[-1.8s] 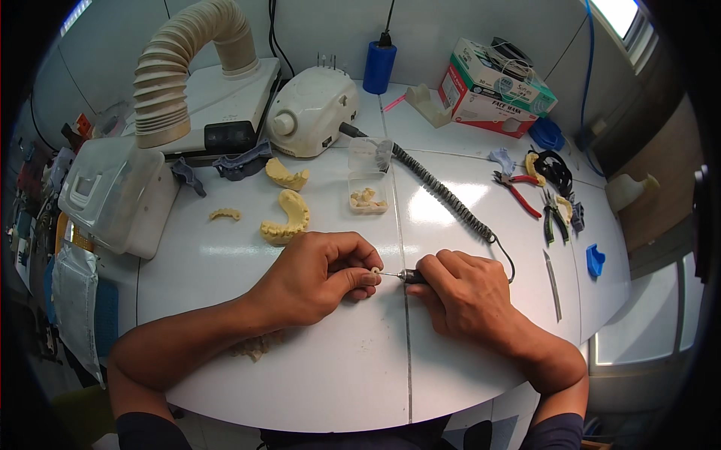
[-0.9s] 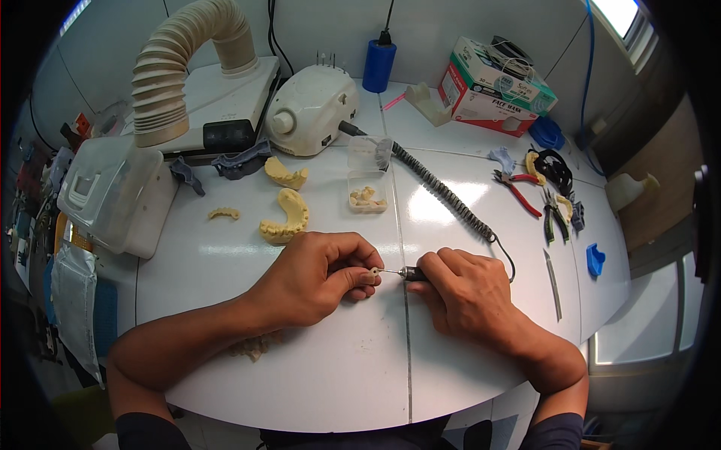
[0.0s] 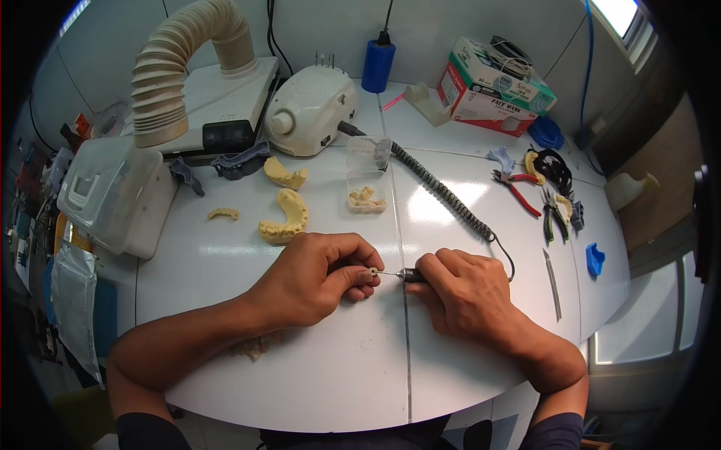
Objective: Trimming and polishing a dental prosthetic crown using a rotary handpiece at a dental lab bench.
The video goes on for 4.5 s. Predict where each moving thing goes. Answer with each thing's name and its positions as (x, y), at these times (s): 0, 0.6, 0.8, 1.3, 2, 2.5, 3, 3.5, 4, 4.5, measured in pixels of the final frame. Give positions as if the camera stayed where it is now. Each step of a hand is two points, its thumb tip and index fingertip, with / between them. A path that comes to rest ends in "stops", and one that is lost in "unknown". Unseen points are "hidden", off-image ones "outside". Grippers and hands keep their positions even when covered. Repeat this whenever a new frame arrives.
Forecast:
small ivory dental crown: (373, 271) (374, 271) (374, 270) (374, 271) (372, 273) (367, 274) (362, 287) stops
black rotary handpiece with coiled cord: (412, 276) (412, 276) (413, 276) (413, 275) (414, 273) (422, 266) (418, 252) (410, 281) (404, 287) (403, 288)
left hand: (363, 271)/(375, 272) (362, 270)/(375, 272) (362, 271)/(373, 272) (369, 274)/(372, 273) (366, 278)/(369, 272) (364, 282)/(367, 270) (357, 295)/(355, 281) (359, 286)/(356, 278) stops

